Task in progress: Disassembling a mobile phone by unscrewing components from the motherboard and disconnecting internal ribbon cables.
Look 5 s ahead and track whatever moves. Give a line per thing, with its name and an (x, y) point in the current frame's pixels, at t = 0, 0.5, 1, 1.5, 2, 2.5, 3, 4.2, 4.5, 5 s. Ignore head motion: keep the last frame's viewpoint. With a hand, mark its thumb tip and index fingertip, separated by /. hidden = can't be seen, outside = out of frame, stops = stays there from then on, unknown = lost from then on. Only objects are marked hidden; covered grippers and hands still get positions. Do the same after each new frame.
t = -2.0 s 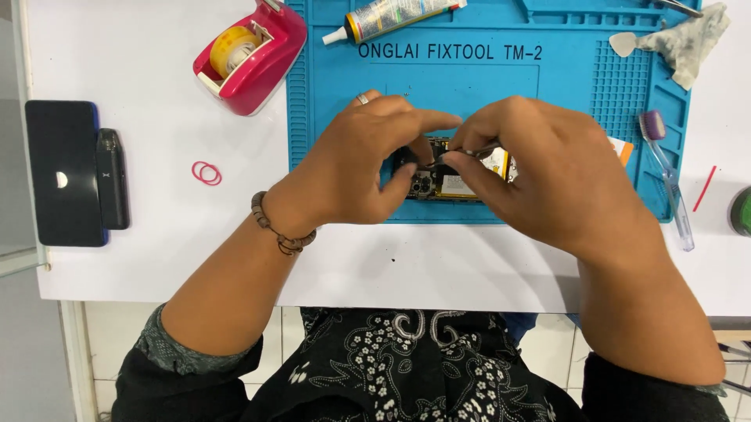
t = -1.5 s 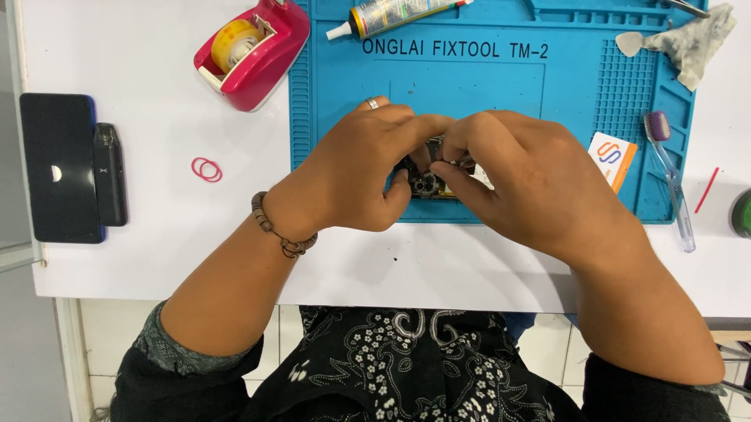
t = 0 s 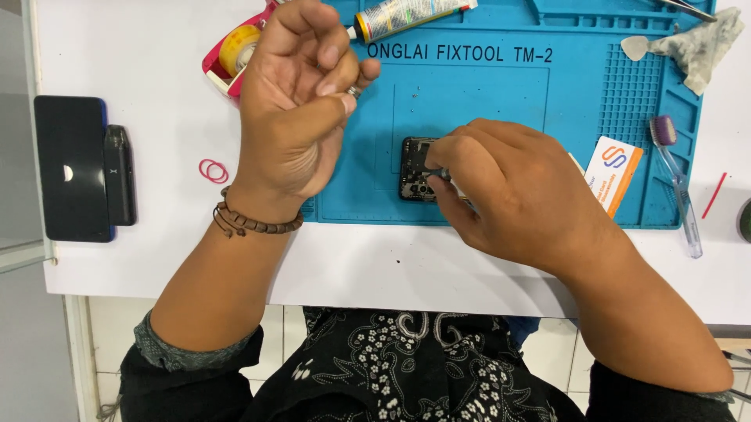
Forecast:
silver precision screwdriver: (441, 173) (439, 176) (436, 177) (445, 176) (448, 175) (448, 175) (471, 156) (527, 115) (518, 129) (446, 175)
left hand: (354, 100)/(333, 26) (348, 105)/(328, 29) (330, 90)/(337, 28) (359, 77)/(364, 53) (408, 104)/(408, 121) (389, 102)/(402, 119) (408, 106)/(413, 80) (426, 120)/(414, 102) (429, 128)/(431, 89) (388, 86)/(395, 76)
right hand: (440, 168)/(443, 162) (438, 162)/(446, 169) (437, 172)/(438, 166) (413, 182)/(455, 164) (445, 165)/(450, 164) (427, 177)/(440, 158) (447, 163)/(468, 140) (491, 113)/(559, 106) (491, 122)/(547, 113) (423, 172)/(440, 164)

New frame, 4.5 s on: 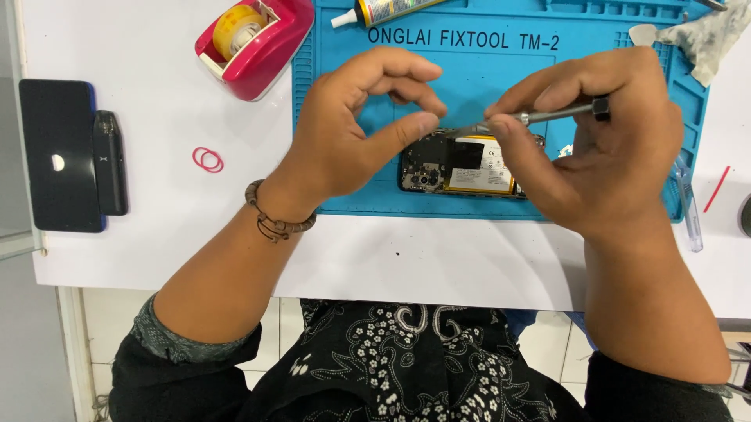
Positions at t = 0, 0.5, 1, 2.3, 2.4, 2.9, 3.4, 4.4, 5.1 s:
silver precision screwdriver: (524, 118) (448, 166) (436, 172) (426, 175) (435, 176) (424, 179) (601, 90) (554, 111) (500, 175)
left hand: (432, 118)/(435, 76) (390, 73)/(397, 62) (389, 86)/(391, 88) (395, 76)/(401, 88) (391, 76)/(401, 89) (398, 80)/(392, 87) (427, 100)/(417, 34) (435, 105)/(418, 52) (402, 77)/(407, 57)
right hand: (497, 112)/(555, 101) (424, 163)/(443, 154) (409, 170)/(438, 161) (426, 168)/(423, 162) (403, 164)/(441, 167) (407, 174)/(421, 162) (587, 61)/(671, 68) (519, 113)/(600, 107) (476, 172)/(515, 163)

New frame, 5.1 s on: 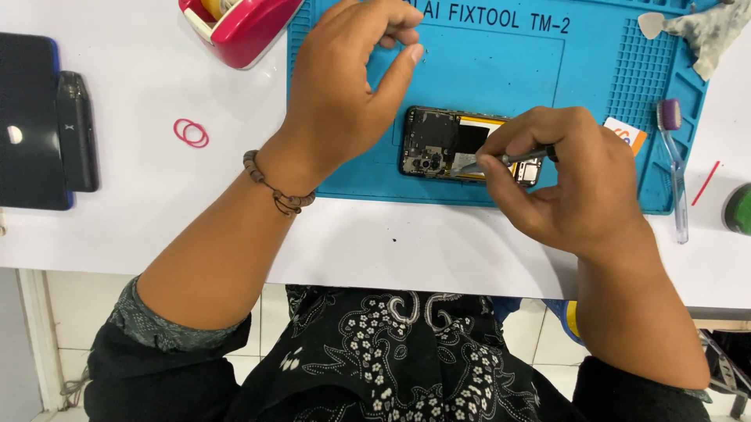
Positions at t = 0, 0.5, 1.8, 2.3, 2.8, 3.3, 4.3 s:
silver precision screwdriver: (509, 159) (497, 164) (474, 175) (482, 174) (481, 174) (483, 180) (617, 133)
left hand: (412, 49)/(419, 27) (415, 59)/(412, 53) (442, 182)/(476, 114) (440, 174)/(476, 114) (430, 157)/(467, 82) (423, 57)/(416, 66) (467, 122)/(458, 73)
right hand: (484, 155)/(528, 147) (473, 161)/(506, 156) (472, 172)/(488, 161) (468, 160)/(495, 172) (460, 166)/(499, 171) (475, 169)/(489, 176) (609, 138)/(688, 132)

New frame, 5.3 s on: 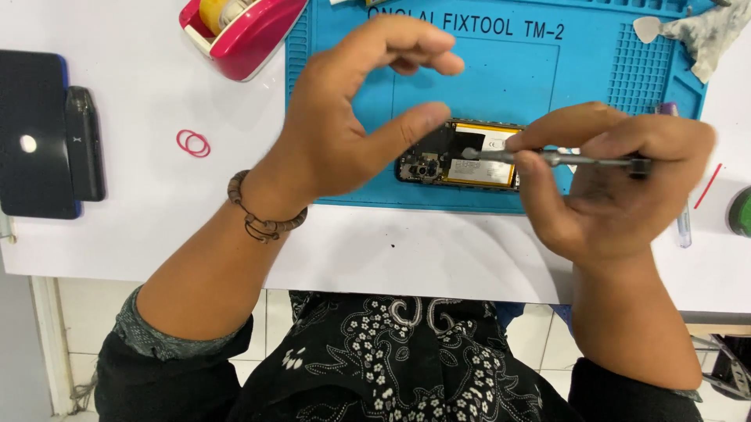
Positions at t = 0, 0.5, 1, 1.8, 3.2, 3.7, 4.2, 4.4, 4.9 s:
silver precision screwdriver: (549, 158) (477, 177) (450, 190) (460, 191) (456, 187) (448, 181) (568, 150) (571, 143) (568, 135)
left hand: (445, 108)/(444, 45) (410, 73)/(411, 68) (402, 75)/(400, 71) (411, 45)/(413, 58) (419, 86)/(432, 56) (427, 105)/(430, 47) (429, 113)/(428, 74) (430, 114)/(426, 76) (447, 129)/(447, 65)
right hand: (525, 150)/(604, 147) (452, 173)/(485, 164) (447, 192)/(456, 184) (423, 179)/(470, 183) (423, 180)/(464, 181) (420, 183)/(465, 188) (565, 150)/(624, 159) (565, 144)/(632, 153) (536, 130)/(625, 130)

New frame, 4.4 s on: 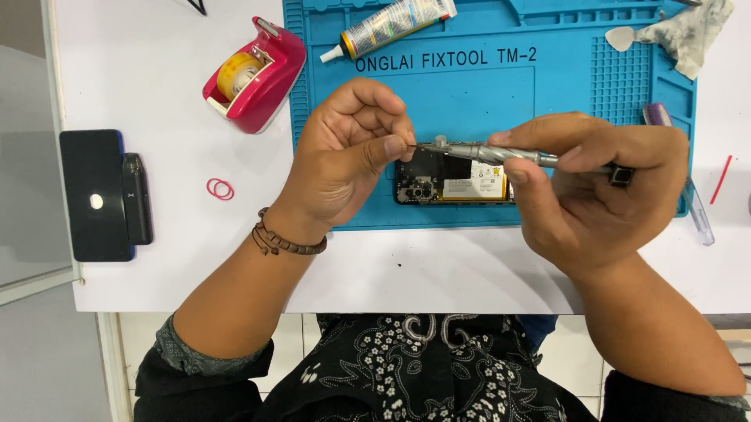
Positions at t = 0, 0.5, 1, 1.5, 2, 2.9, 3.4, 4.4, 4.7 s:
silver precision screwdriver: (526, 157) (530, 148) (458, 188) (454, 193) (449, 198) (445, 204) (431, 196) (535, 71) (524, 68)
left hand: (403, 142)/(396, 111) (420, 154)/(412, 100) (388, 194)/(398, 130) (393, 199)/(387, 150) (394, 202)/(384, 154) (400, 198)/(381, 153) (396, 199)/(385, 154) (424, 207)/(440, 147) (445, 224)/(460, 149)
right hand: (521, 158)/(580, 161) (497, 147)/(569, 142) (425, 189)/(454, 176) (420, 192)/(444, 183) (418, 196)/(436, 191) (388, 205)/(433, 200) (407, 201)/(423, 193) (523, 72)/(539, 68) (534, 66)/(578, 14)

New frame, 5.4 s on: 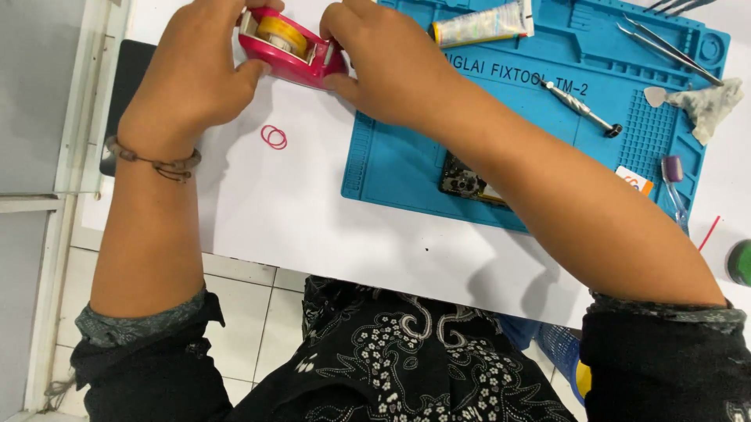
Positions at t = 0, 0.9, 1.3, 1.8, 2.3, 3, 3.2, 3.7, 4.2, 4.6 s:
pink tape dispenser with yellow roll: (291, 49) (297, 46) (318, 36) (303, 50) stops
small strip of clear tape: hidden hidden hidden hidden (586, 195) (611, 212) (605, 210) (568, 193) (553, 197) (552, 196)
left hand: (265, 60)/(273, 11) (312, 108)/(296, 55) (319, 102)/(335, 71) (346, 129)/(349, 96) (584, 181)/(580, 188) (618, 201)/(601, 206) (615, 201)/(600, 203) (532, 212)/(546, 193) (518, 218)/(529, 204) (512, 250)/(537, 212)
right hand: (317, 87)/(323, 37) (328, 86)/(339, 106) (342, 98)/(347, 110) (436, 145)/(442, 159) (581, 206)/(581, 213) (619, 218)/(631, 187) (604, 204)/(622, 199) (577, 195)/(607, 181) (561, 191)/(588, 182) (561, 187)/(588, 177)

